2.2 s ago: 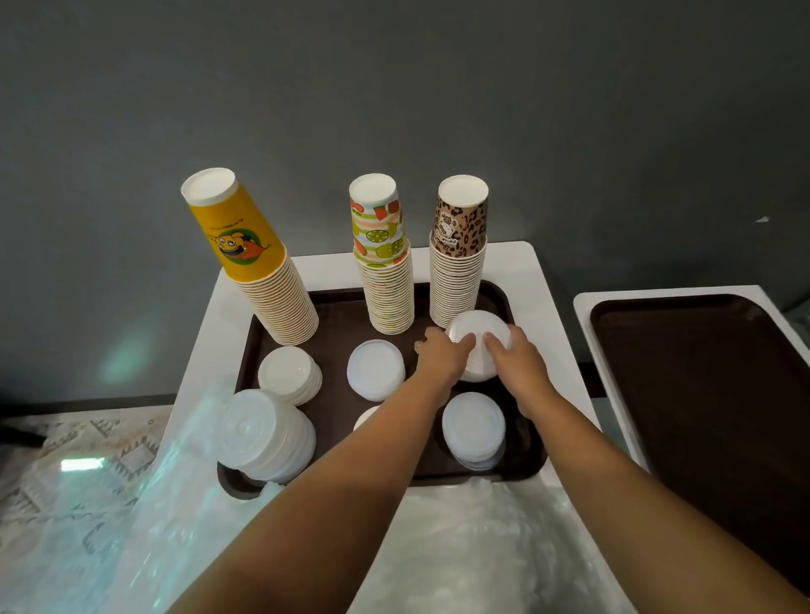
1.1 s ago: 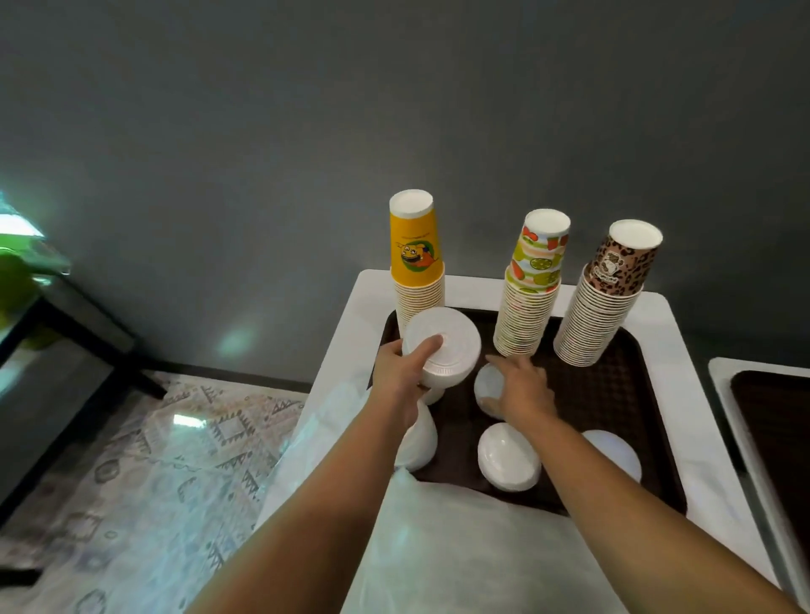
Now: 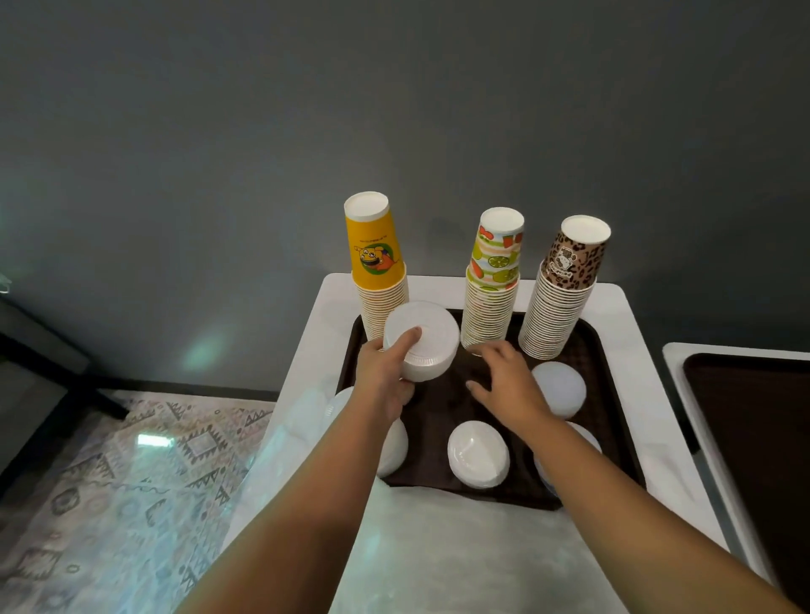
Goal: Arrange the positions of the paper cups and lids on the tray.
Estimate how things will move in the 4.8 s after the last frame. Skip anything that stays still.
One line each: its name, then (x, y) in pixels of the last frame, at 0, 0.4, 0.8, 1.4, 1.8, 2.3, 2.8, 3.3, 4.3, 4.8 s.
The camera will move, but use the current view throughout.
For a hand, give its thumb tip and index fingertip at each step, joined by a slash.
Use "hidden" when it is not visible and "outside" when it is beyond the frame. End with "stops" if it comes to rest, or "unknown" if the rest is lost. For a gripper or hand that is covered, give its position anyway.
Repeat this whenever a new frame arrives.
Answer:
short stack of translucent white lids: (421, 339) (357, 337) (333, 343) (360, 337) (396, 334) (403, 337) (400, 330) (397, 353) (372, 367) (372, 367)
stack of small white lids: (391, 383) (389, 382) (385, 381) (420, 379) (454, 388) (461, 388) (485, 383) stops
left hand: (420, 331)/(401, 331) (356, 327)/(338, 336) (335, 334)/(323, 340) (360, 326)/(342, 333) (396, 325)/(376, 329) (402, 328)/(382, 331) (396, 323)/(386, 329) (395, 336)/(382, 336) (323, 352)/(356, 365) (341, 367)/(361, 367)
right hand: (467, 381)/(467, 345) (407, 394)/(392, 343) (391, 403)/(372, 347) (432, 403)/(420, 363) (465, 410)/(460, 373) (450, 395)/(459, 358) (428, 321)/(426, 317) (407, 344)/(418, 348) (406, 361)/(427, 352) (390, 365)/(409, 353)

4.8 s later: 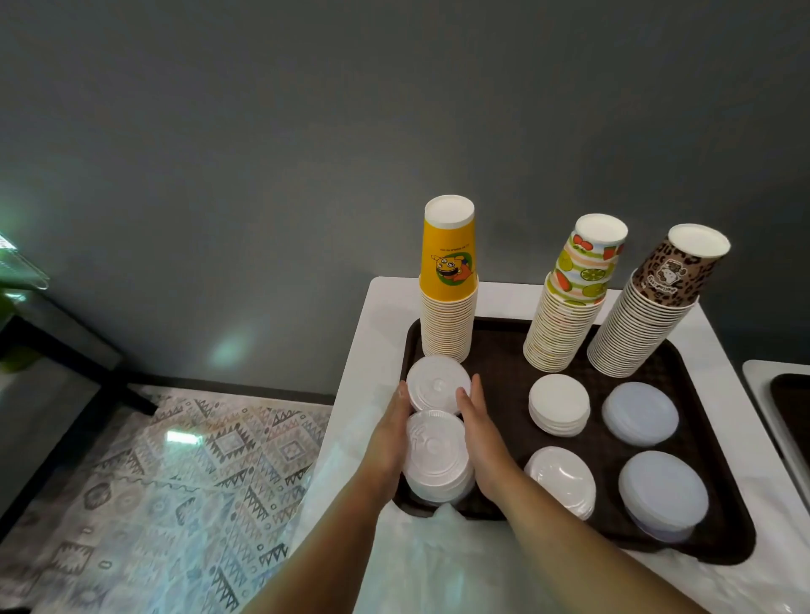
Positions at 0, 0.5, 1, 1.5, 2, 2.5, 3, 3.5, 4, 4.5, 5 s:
left hand: (410, 384)/(427, 383) (414, 415)/(419, 400) (414, 417)/(422, 403) (408, 362)/(421, 373) (404, 425)/(401, 418) (415, 429)/(405, 413) (419, 416)/(406, 400) (428, 341)/(440, 342) (418, 347)/(426, 347) (426, 397)/(417, 385) (433, 422)/(419, 405)
right hand: (460, 383)/(474, 368) (445, 412)/(461, 385) (460, 421)/(473, 396) (468, 382)/(477, 366) (449, 438)/(464, 406) (440, 441)/(463, 410) (452, 430)/(467, 403) (477, 356)/(475, 345) (471, 354)/(465, 348) (454, 403)/(479, 379) (459, 426)/(464, 405)

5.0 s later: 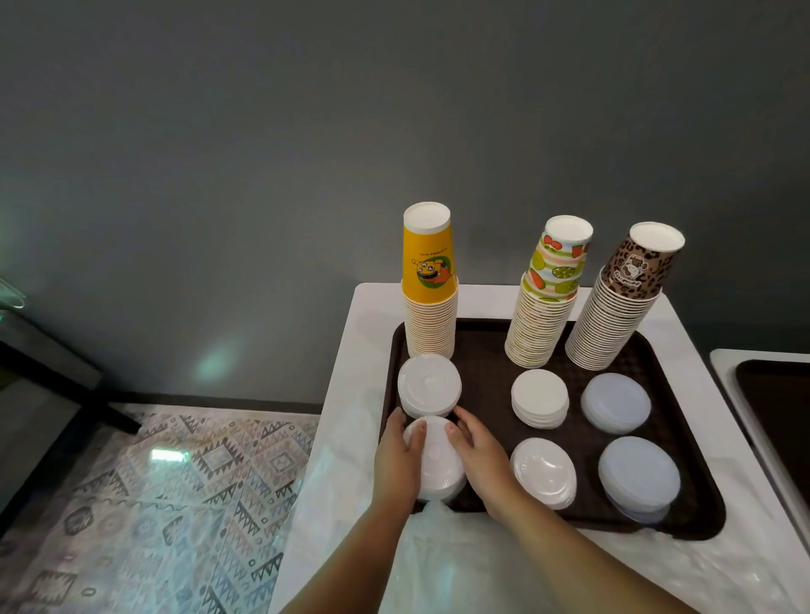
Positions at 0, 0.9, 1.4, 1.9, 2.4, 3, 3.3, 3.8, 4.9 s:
left hand: (420, 420)/(406, 406) (387, 336)/(389, 324) (395, 339)/(411, 329) (406, 335)/(421, 331) (393, 380)/(403, 368) (502, 393)/(501, 377) (511, 384)/(509, 390) (508, 352)/(492, 340) (537, 368)/(528, 346)
right hand: (446, 423)/(451, 403) (472, 372)/(475, 363) (467, 342)/(465, 333) (465, 339)/(462, 330) (469, 372)/(465, 361) (562, 395)/(567, 374) (561, 406)/(564, 387) (565, 370)/(565, 354) (546, 371)/(546, 351)

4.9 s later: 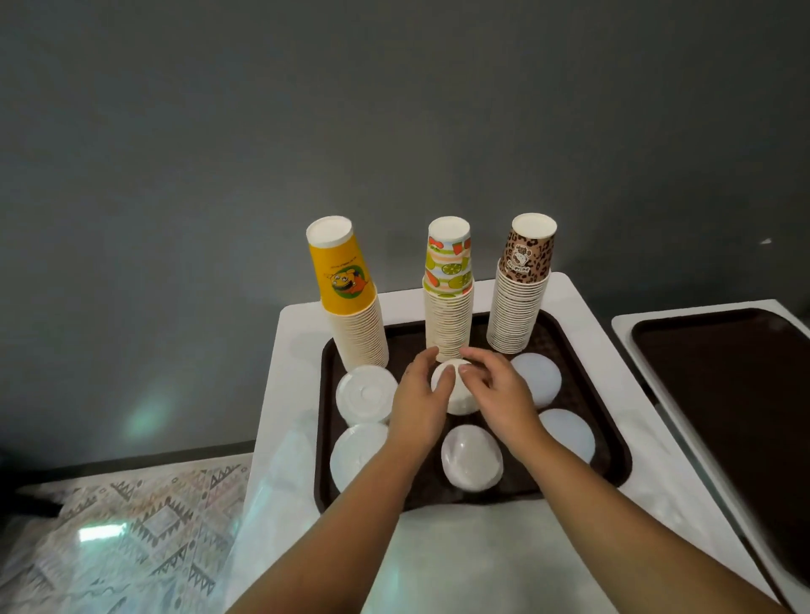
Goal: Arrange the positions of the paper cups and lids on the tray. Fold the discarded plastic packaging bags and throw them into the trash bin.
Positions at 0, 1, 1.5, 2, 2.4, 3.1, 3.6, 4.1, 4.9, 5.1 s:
stack of small white lids: (457, 386) (468, 408) stops
translucent plastic bag: (475, 551) (479, 583) (457, 485) (450, 399) (488, 367) (482, 280) (491, 213) (513, 228) (522, 243) (541, 272)
left hand: (450, 364)/(442, 344) (462, 588)/(453, 545) (412, 447)/(422, 440) (362, 379)/(373, 386) (528, 393)/(523, 337) (559, 205)/(568, 191) (472, 163)/(461, 168) (445, 181)/(427, 167) (471, 248)/(482, 233) (499, 261)/(510, 244)
right hand: (461, 365)/(459, 346) (492, 583)/(481, 558) (483, 453)/(496, 458) (530, 334)/(540, 349) (500, 277)/(502, 286) (498, 247)/(533, 275) (661, 122)/(594, 84) (617, 151)/(598, 154) (586, 233)/(579, 216) (622, 221)/(683, 232)

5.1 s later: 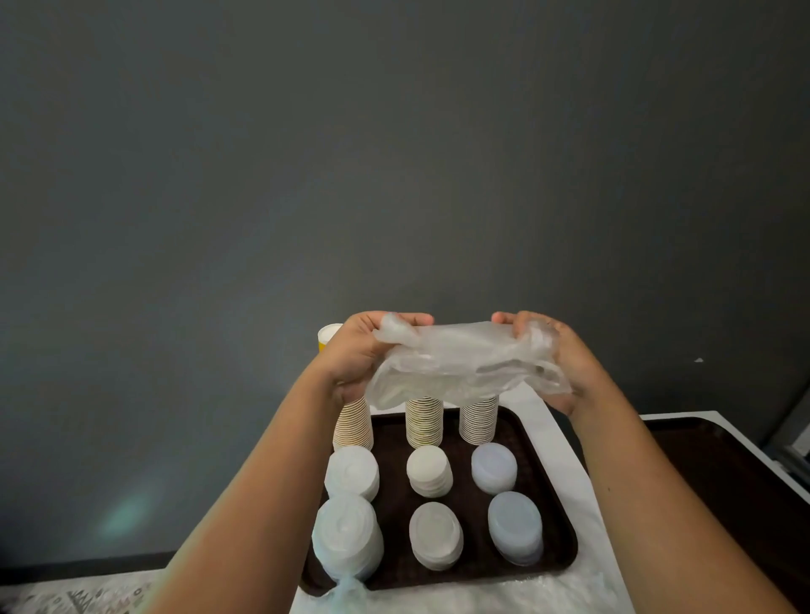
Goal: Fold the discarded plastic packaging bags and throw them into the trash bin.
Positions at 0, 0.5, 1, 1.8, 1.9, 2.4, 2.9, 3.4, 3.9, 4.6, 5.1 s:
translucent plastic bag: (462, 361) (480, 383) (475, 372) (437, 325) (443, 323) (455, 328) (442, 332) (456, 346) (502, 349) (751, 487) outside
left hand: (428, 350)/(432, 340) (385, 382)/(411, 361) (470, 402)/(470, 390) (434, 304)/(439, 297) (438, 304)/(448, 301) (443, 329)/(439, 303) (418, 324)/(437, 304) (454, 353)/(445, 326) (494, 348)/(495, 338) (730, 483)/(720, 469) outside
right hand: (502, 332)/(511, 338) (518, 342)/(525, 354) (516, 332)/(537, 342) (462, 304)/(459, 290) (429, 328)/(440, 305) (452, 330)/(453, 303) (471, 297)/(442, 308) (475, 331)/(457, 315) (511, 340)/(500, 329) (759, 497)/(761, 479) outside

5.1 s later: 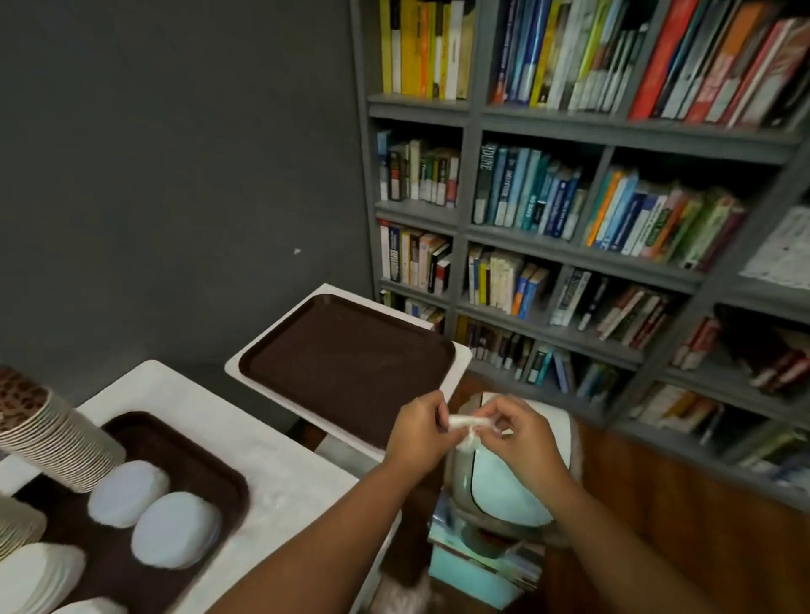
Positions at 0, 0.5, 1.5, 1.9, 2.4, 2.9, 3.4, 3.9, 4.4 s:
translucent plastic bag: (470, 427) (512, 492) hidden hidden hidden hidden hidden hidden hidden
clear plastic sleeve bag: (285, 519) (285, 519) (285, 519) (285, 519) outside outside outside outside outside
left hand: (463, 433)/(446, 428) (497, 485)/(498, 477) (315, 455)/(321, 451) (147, 608)/(147, 606) outside outside outside outside outside
right hand: (478, 437)/(474, 427) (512, 488)/(509, 478) (338, 472)/(334, 466) outside outside outside outside outside outside

